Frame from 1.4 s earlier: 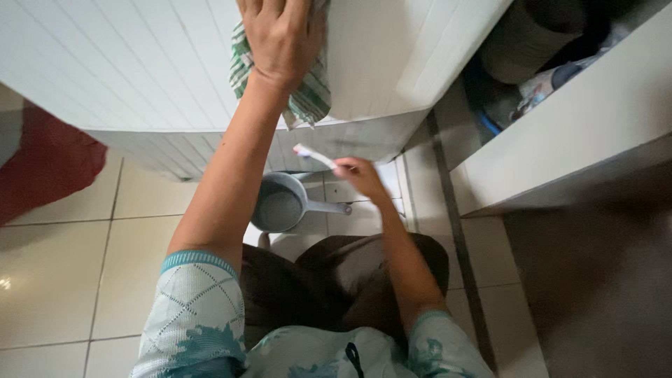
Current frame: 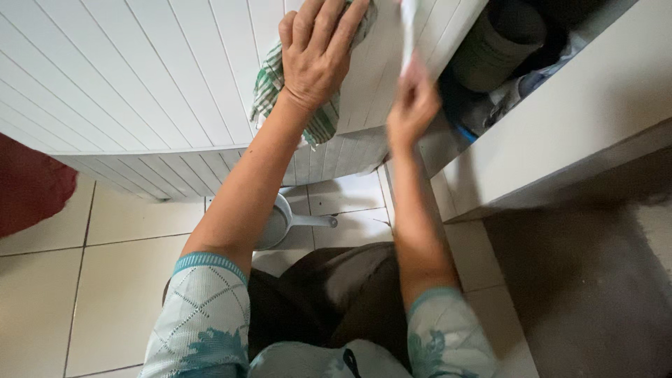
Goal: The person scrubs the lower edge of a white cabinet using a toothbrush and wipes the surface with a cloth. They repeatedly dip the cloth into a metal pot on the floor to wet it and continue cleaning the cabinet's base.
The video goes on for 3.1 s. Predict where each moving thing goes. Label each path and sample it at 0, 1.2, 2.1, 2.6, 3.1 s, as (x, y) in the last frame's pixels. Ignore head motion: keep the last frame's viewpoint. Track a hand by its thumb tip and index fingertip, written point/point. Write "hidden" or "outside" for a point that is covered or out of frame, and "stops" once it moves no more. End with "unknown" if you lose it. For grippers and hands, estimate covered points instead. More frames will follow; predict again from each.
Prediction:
white toothbrush with red and blue bristles: (407, 42) (439, 28) (445, 39) (452, 32) (392, 76)
green and white striped cloth: (281, 84) (281, 81) (282, 79) (285, 81) (339, 129)
left hand: (338, 28)/outside (331, 29)/outside (331, 31)/(357, 0) (336, 30)/(360, 3) (335, 75)/(352, 51)
right hand: (404, 76)/(410, 63) (437, 42)/(438, 31) (441, 58)/(446, 48) (451, 42)/(459, 35) (393, 93)/(393, 77)

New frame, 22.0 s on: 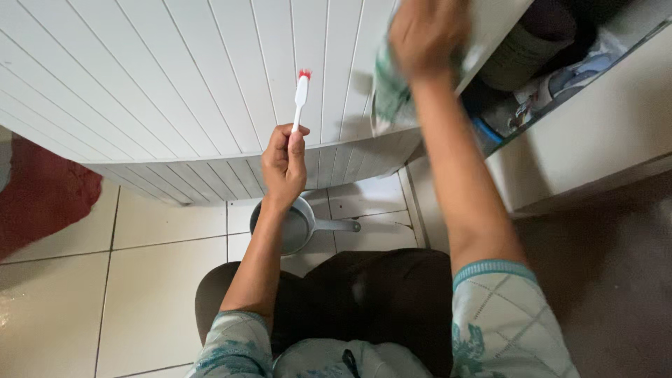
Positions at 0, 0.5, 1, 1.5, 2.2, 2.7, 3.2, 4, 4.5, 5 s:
white toothbrush with red and blue bristles: (297, 118) (300, 118) (298, 117) (304, 115) (312, 121) (333, 136) (324, 143) (321, 135) (334, 145) (337, 149)
green and white striped cloth: (393, 82) (411, 106) (407, 128) (404, 136) (399, 132) (368, 162) (378, 189) (379, 179) (384, 173) (381, 174)
left hand: (297, 134)/(306, 134) (299, 134)/(307, 135) (296, 133)/(303, 134) (302, 133)/(308, 133) (309, 137)/(312, 137) (326, 147)/(322, 144) (323, 144)/(313, 141) (314, 145)/(310, 142) (332, 159)/(331, 158) (338, 159)/(338, 163)
right hand: outside (410, 66)/(404, 53) (359, 128)/(343, 124) (348, 147)/(339, 142) (371, 130)/(352, 127) (366, 147)/(350, 140) (396, 171)/(395, 157) (401, 153)/(407, 142) (404, 145)/(413, 134) (400, 144)/(404, 133)

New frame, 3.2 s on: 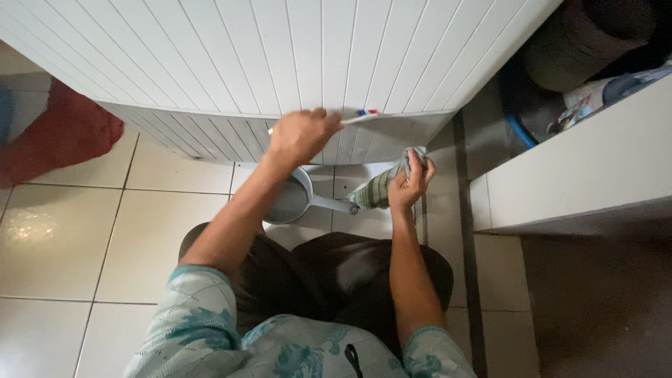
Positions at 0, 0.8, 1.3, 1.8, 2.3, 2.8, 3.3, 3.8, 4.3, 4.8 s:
white toothbrush with red and blue bristles: (342, 123) (340, 115) (352, 127) (354, 132) (322, 125) (317, 125) (312, 124) (320, 128) (368, 130) (372, 127)
green and white striped cloth: (388, 181) (392, 171) (399, 165) (395, 166) (358, 158) (353, 150) (357, 132) (362, 121) (399, 156) (407, 157)
left hand: (341, 124)/(331, 119) (331, 124)/(327, 120) (348, 141)/(346, 140) (353, 142)/(353, 146) (322, 139)/(326, 143) (315, 141)/(322, 145) (311, 140)/(319, 145) (317, 139)/(324, 139) (360, 141)/(358, 136) (370, 139)/(368, 135)
right hand: (411, 165)/(413, 150) (421, 148)/(429, 137) (426, 140)/(437, 130) (421, 138)/(428, 127) (373, 118)/(378, 113) (373, 113)/(380, 113) (375, 99)/(382, 99) (374, 84)/(379, 81) (423, 125)/(432, 122) (436, 126)/(444, 124)

